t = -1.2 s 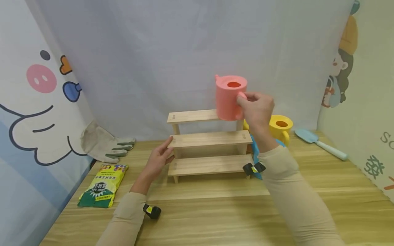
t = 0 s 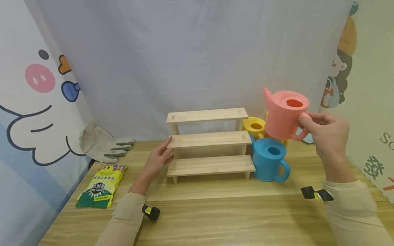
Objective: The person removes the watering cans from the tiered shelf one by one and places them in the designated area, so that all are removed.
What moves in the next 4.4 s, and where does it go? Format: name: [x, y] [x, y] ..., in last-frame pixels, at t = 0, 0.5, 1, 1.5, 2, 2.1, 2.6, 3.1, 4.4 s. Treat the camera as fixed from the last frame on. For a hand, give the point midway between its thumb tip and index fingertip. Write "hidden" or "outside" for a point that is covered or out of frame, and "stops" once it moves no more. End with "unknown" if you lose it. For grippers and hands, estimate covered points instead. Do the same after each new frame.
pink watering can: [286, 115] [297, 121] [305, 124] [303, 135] [306, 146] [306, 147] [304, 154] [301, 158] hidden
right hand: [292, 116] [304, 123] [308, 127] [308, 136] [315, 146] [314, 147] [313, 153] [310, 156] unknown

